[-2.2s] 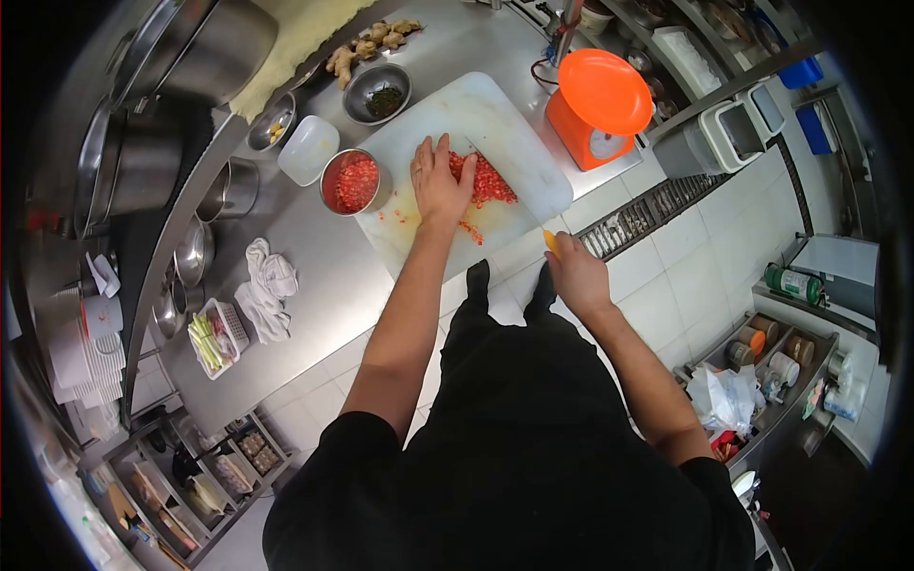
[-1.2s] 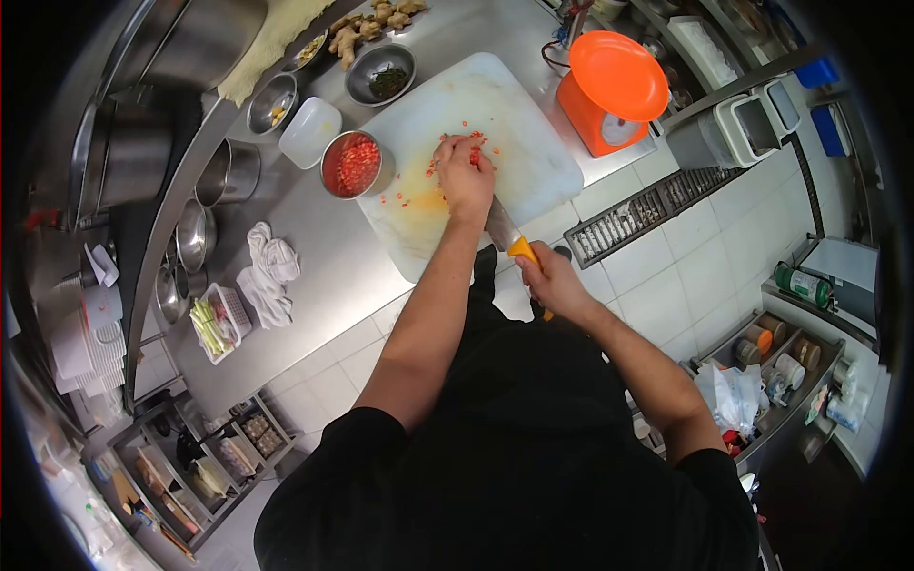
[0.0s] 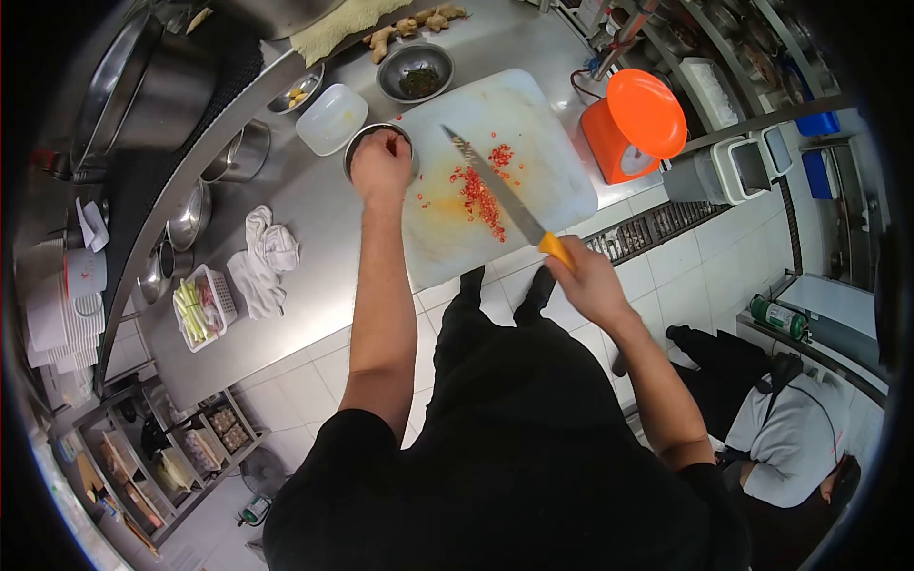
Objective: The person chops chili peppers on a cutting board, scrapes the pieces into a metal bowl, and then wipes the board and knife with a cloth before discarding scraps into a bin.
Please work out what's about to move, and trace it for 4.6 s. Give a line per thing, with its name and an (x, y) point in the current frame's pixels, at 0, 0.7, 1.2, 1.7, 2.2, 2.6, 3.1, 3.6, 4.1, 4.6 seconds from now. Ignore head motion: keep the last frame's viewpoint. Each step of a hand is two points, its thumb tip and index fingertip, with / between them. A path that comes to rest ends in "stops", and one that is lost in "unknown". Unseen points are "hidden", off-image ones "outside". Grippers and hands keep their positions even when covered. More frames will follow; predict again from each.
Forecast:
chef's knife with orange handle: (514, 208) (531, 192) (542, 198) (560, 222) (534, 243) (511, 239) (484, 249) (474, 252) (437, 217) (421, 203)
left hand: (398, 138)/(393, 138) (421, 177)/(412, 166) (435, 183)/(419, 168) (449, 179)/(437, 158) (460, 184)/(457, 163) (501, 197)/(486, 167) (481, 192)/(474, 171) (462, 187)/(464, 177) (413, 134)/(414, 122) (379, 109)/(377, 105)
right hand: (550, 259)/(559, 247) (566, 230)/(571, 210) (581, 242)/(584, 218) (583, 277)/(592, 267) (553, 300)/(558, 300) (519, 289)/(529, 294) (488, 286)/(501, 287) (475, 282)/(485, 284) (435, 251)/(450, 254) (441, 251)/(455, 256)

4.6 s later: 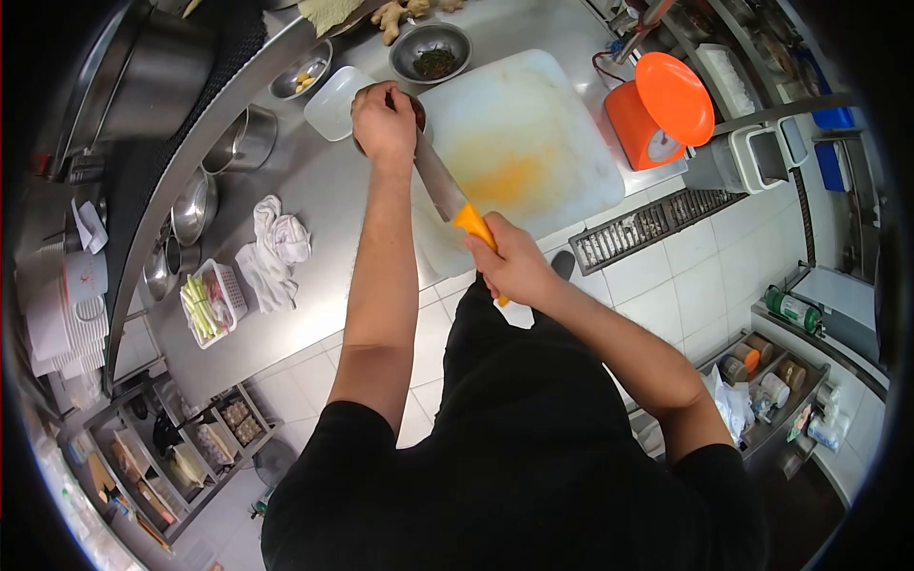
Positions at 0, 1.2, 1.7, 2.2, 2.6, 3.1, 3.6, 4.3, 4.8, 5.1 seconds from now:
chef's knife with orange handle: (444, 188) (476, 239) (464, 246) (443, 235) (441, 194) (514, 208) (608, 187) (492, 199) (481, 251) (614, 218)
metal bowl of red chili: (404, 114) (404, 114) (404, 114) (404, 114) (404, 114) (404, 114) (404, 114) (353, 128) (369, 127) (458, 97)
pile of chopped red chili: hidden (392, 129) (392, 129) (392, 129) (392, 129) (392, 129) (392, 129) (353, 129) (370, 127) (460, 100)
left hand: (395, 90)/(392, 85) (387, 181)/(385, 169) (389, 189)/(385, 173) (332, 199)/(315, 175) (431, 166)/(344, 125) (371, 118)/(322, 102) (335, 177)/(328, 182) (330, 150)/(338, 159) (342, 149)/(351, 158) (426, 111)/(431, 118)
right hand: (466, 240)/(482, 245) (508, 286)/(518, 292) (493, 283)/(505, 289) (483, 274)/(490, 281) (478, 240)/(484, 250) (550, 260)/(550, 270) (616, 227)/(612, 240) (517, 234)/(534, 237) (526, 278)/(537, 274) (630, 265)/(626, 276)

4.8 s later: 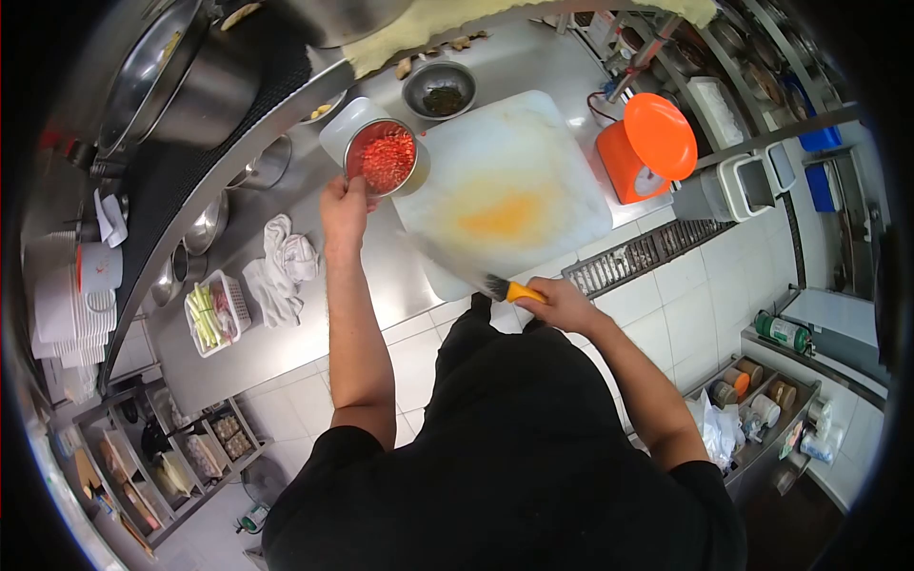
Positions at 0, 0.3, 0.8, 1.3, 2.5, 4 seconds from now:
chef's knife with orange handle: (480, 277) (602, 248) (591, 265) (488, 274) (597, 323) (759, 203)
metal bowl of red chili: (384, 158) (464, 135) (493, 133) stops
pile of chopped red chili: (386, 158) (466, 138) (494, 132) stops
left hand: (358, 177)/(366, 186) (435, 146)/(439, 153) (438, 168)/(428, 180) (313, 303)/(290, 303) (336, 297)/(322, 275) (546, 295)/(501, 245)
right hand: (520, 302)/(530, 299) (616, 291)/(613, 302) (603, 301)/(605, 313) (505, 310)/(517, 318) (577, 373)/(575, 380) (757, 210)/(756, 212)

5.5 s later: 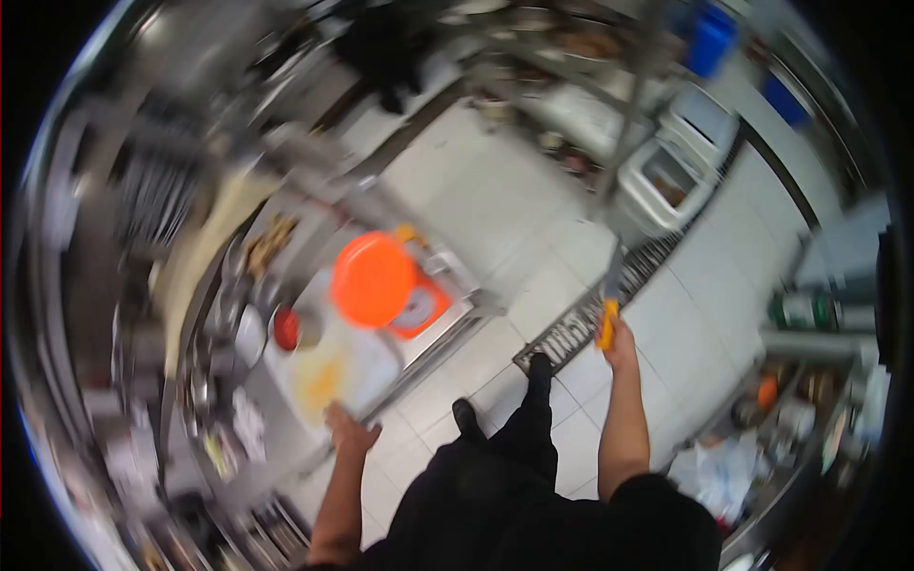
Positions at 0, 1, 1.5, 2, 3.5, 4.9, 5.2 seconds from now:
chef's knife with orange handle: (613, 285) (557, 454) (529, 445) (463, 451) (271, 472) (302, 385) (303, 376)
white cloth with pink stripes: (247, 414) (246, 412) (277, 400) (267, 457) (299, 482) (271, 423) (275, 416)
white cloth: (251, 440) (248, 436) (281, 415) (253, 442) (311, 491) (270, 429) (273, 426)
left hand: (381, 428)/(338, 400) (247, 414)/(237, 419) (293, 420)/(278, 410) (258, 458)/(258, 455) (288, 479)/(290, 467) (272, 423)/(263, 426) (278, 418)/(270, 423)
right hand: (614, 313)/(603, 311) (566, 474)/(572, 478) (538, 465)/(545, 469) (474, 473)/(489, 475) (299, 497)/(310, 492) (313, 400)/(328, 403) (313, 392)/(326, 394)

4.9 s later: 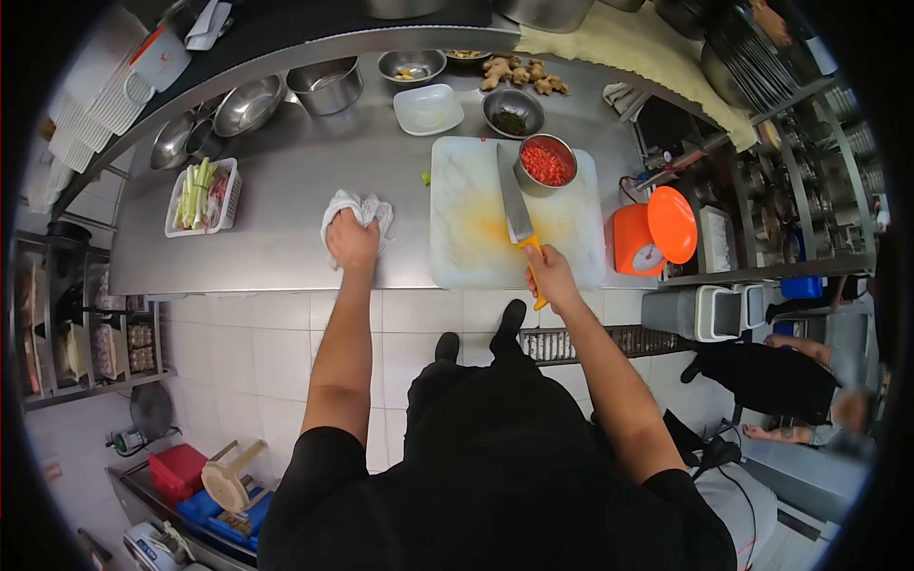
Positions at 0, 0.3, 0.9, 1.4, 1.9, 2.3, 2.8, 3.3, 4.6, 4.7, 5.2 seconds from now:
chef's knife with orange handle: (518, 220) (519, 212) (517, 214) (511, 215) (515, 221) (594, 244) (609, 240) (599, 266) (597, 270) (599, 277) (584, 300)
metal bowl of red chili: (546, 164) (546, 164) (546, 164) (546, 164) (546, 164) (546, 164) (546, 164) (546, 164) (585, 121) (580, 122) (575, 126)
pile of chopped red chili: (546, 164) (546, 164) (546, 164) (546, 164) (546, 164) (546, 164) (546, 164) (546, 164) (590, 121) (585, 122) (575, 123)
white cloth with pink stripes: (367, 214) (373, 210) (376, 209) (373, 208) (375, 208) (375, 208) (375, 207) (375, 208) (390, 208) stops
left hand: (370, 216)/(352, 209) (377, 215)/(357, 212) (378, 213)/(356, 211) (378, 213)/(356, 211) (376, 213)/(358, 209) (377, 215)/(357, 210) (378, 212)/(357, 211) (377, 215)/(356, 211) (575, 121)/(571, 130) (570, 121)/(566, 130) (532, 140)/(533, 148)
right hand: (527, 246)/(527, 260) (526, 236)/(526, 249) (526, 237)/(526, 248) (522, 239)/(521, 250) (530, 248)/(527, 260) (600, 281)/(605, 288) (617, 281)/(622, 284) (599, 293)/(598, 307) (606, 291)/(603, 300) (606, 301)/(603, 311) (584, 317)/(580, 333)

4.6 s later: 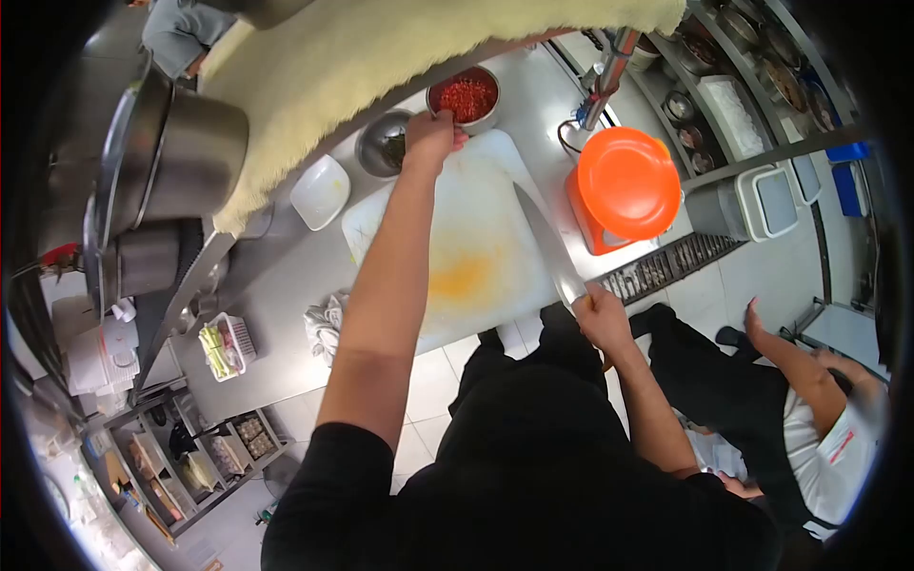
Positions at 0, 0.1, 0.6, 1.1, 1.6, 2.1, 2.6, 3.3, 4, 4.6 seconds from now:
chef's knife with orange handle: (561, 271) (567, 278) (556, 314) (463, 322) (479, 312) (532, 297) (383, 344) (361, 337) (293, 364) (314, 382)
white cloth with pink stripes: (327, 323) (327, 323) (327, 323) (327, 323) (319, 332) (237, 400) (239, 417) (295, 386) (280, 381) (301, 355)
left hand: (447, 113)/(453, 122) (446, 112)/(451, 122) (392, 195)/(403, 197) (349, 344)/(312, 324) (291, 326)/(293, 335) (218, 407)/(217, 386) (221, 421)/(214, 408) (282, 384)/(285, 375) (272, 375)/(275, 360) (293, 355)/(296, 335)
right hand: (577, 297)/(582, 302) (580, 308)/(585, 315) (558, 337)/(564, 350) (480, 353)/(494, 355) (490, 338)/(505, 339) (536, 316)/(543, 322) (393, 354)/(410, 349) (366, 347)/(385, 349) (302, 375)/(315, 381) (319, 393)/(338, 387)

